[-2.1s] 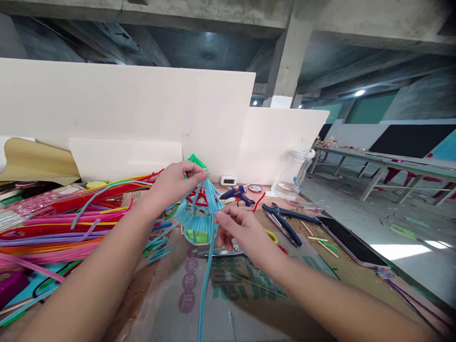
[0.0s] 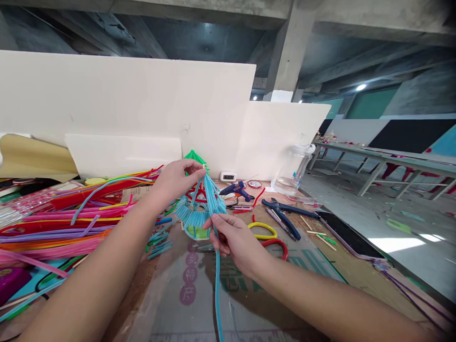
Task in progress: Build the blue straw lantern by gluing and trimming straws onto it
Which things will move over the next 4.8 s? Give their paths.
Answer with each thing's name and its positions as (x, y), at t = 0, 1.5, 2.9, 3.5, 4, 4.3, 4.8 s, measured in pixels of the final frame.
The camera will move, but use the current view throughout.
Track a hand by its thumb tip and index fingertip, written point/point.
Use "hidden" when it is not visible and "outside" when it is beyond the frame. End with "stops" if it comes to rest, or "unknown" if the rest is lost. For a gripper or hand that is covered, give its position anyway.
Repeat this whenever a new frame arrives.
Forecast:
left hand: (206, 170)/(204, 172) (209, 177)/(201, 174) (210, 185)/(193, 196) (209, 191)/(196, 201) (210, 194)/(200, 201) (211, 196)/(201, 201) (203, 181)/(195, 190)

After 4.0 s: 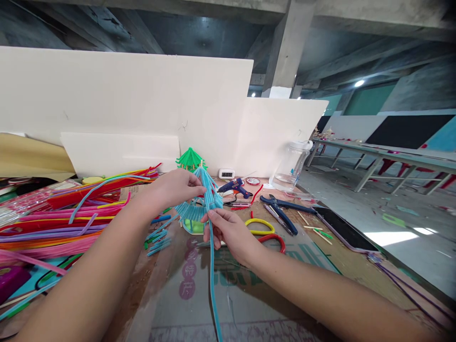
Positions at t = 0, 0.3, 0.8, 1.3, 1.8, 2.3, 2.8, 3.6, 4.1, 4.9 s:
long blue straws: (212, 260) (213, 261) (215, 258) (213, 259) (213, 259) (217, 258) (226, 241) (222, 257) (231, 250) (222, 256)
red and yellow handled scissors: (259, 237) (259, 237) (259, 237) (259, 237) (259, 237) (259, 237) (259, 237) (259, 237) (259, 237) (242, 240)
left hand: (208, 190)/(198, 198) (209, 193)/(199, 198) (201, 178)/(193, 187) (205, 178)/(195, 191) (209, 181)/(201, 192) (199, 172)/(186, 185) (167, 147)/(161, 160) (204, 169)/(201, 170) (205, 169)/(201, 173) (205, 170)/(204, 169)
right hand: (207, 209)/(201, 221) (207, 210)/(202, 223) (206, 210)/(202, 223) (206, 212)/(201, 223) (206, 211)/(203, 221) (206, 209)/(205, 221) (212, 201)/(210, 215) (217, 206)/(214, 202) (220, 199)/(219, 206) (264, 245)/(240, 235)

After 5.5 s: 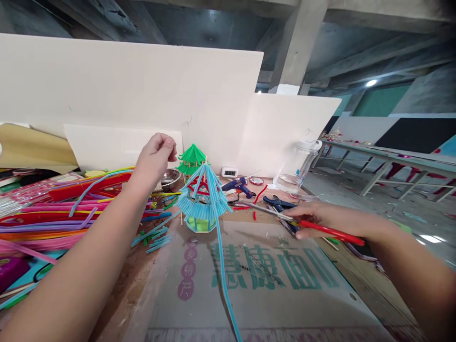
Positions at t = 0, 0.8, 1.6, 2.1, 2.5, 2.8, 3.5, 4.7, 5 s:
long blue straws: (222, 256) (222, 264) (209, 300) stops
red and yellow handled scissors: (294, 220) (263, 219) (253, 221) (243, 236) stops
left hand: (175, 141)/(175, 149) (213, 167)/(212, 166) (217, 168)/(216, 166) (210, 165)/(214, 163) (189, 142)/(186, 151) (185, 171)/(177, 187) (209, 199)/(198, 208) (204, 195)/(196, 203) (199, 193)/(193, 201)
right hand: (298, 234)/(279, 221) (266, 230)/(249, 215) (254, 235)/(250, 229) (256, 241)/(240, 231) (257, 243)/(239, 232) (246, 226)/(244, 221) (226, 208)/(223, 196) stops

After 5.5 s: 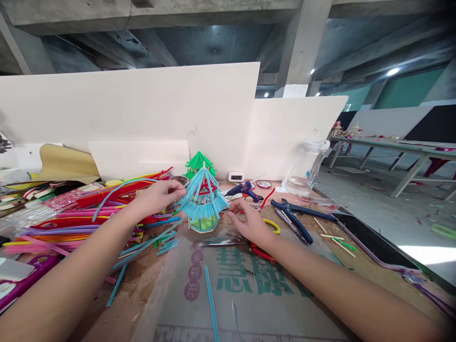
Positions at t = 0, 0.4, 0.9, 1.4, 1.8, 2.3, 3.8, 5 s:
blue straw lantern: (204, 201) (202, 202) (200, 202) (201, 202) (199, 203) (199, 203) (196, 206) (215, 203)
left hand: (188, 192)/(181, 199) (185, 183)/(186, 187) (188, 183)/(189, 186) (192, 192)/(195, 181) (188, 192)/(194, 182) (189, 192)/(194, 182) (190, 189)/(190, 188) (200, 180)/(201, 177)
right hand: (230, 214)/(230, 211) (227, 217)/(223, 200) (233, 203)/(229, 195) (204, 162)/(202, 166) (195, 165)/(194, 171) (195, 164)/(195, 170) (213, 171)/(208, 171) (217, 163)/(213, 166)

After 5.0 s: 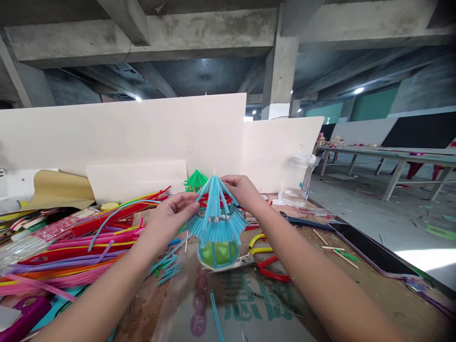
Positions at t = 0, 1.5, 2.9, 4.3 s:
blue straw lantern: (217, 224) (205, 224) (210, 222) (208, 228)
left hand: (202, 203)/(201, 198) (194, 206)/(193, 199) (194, 211)/(192, 219) (199, 214)/(200, 214)
right hand: (216, 183)/(212, 186) (213, 201)/(206, 196) (218, 198)/(217, 201) (218, 216)/(217, 219)

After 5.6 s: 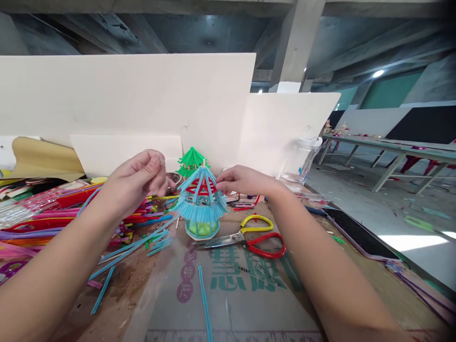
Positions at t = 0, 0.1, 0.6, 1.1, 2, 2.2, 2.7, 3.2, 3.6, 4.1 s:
blue straw lantern: (202, 203) (207, 205) (216, 203) (219, 199) stops
left hand: (165, 159)/(161, 168) (146, 150)/(144, 157) (121, 153)/(119, 149) (113, 148)/(113, 143) (122, 149)/(124, 148) (138, 156)/(137, 160) (219, 163)/(216, 172) (220, 159)/(216, 164) (205, 164)/(206, 166) (206, 165)/(208, 162)
right hand: (217, 189)/(215, 193) (221, 187)/(219, 191) (226, 182)/(221, 184) (227, 173)/(221, 169) (292, 127)/(281, 137) (322, 117)/(305, 127) (361, 109)/(346, 97) (219, 164)/(212, 156) (199, 171)/(207, 181) (200, 173)/(207, 180)

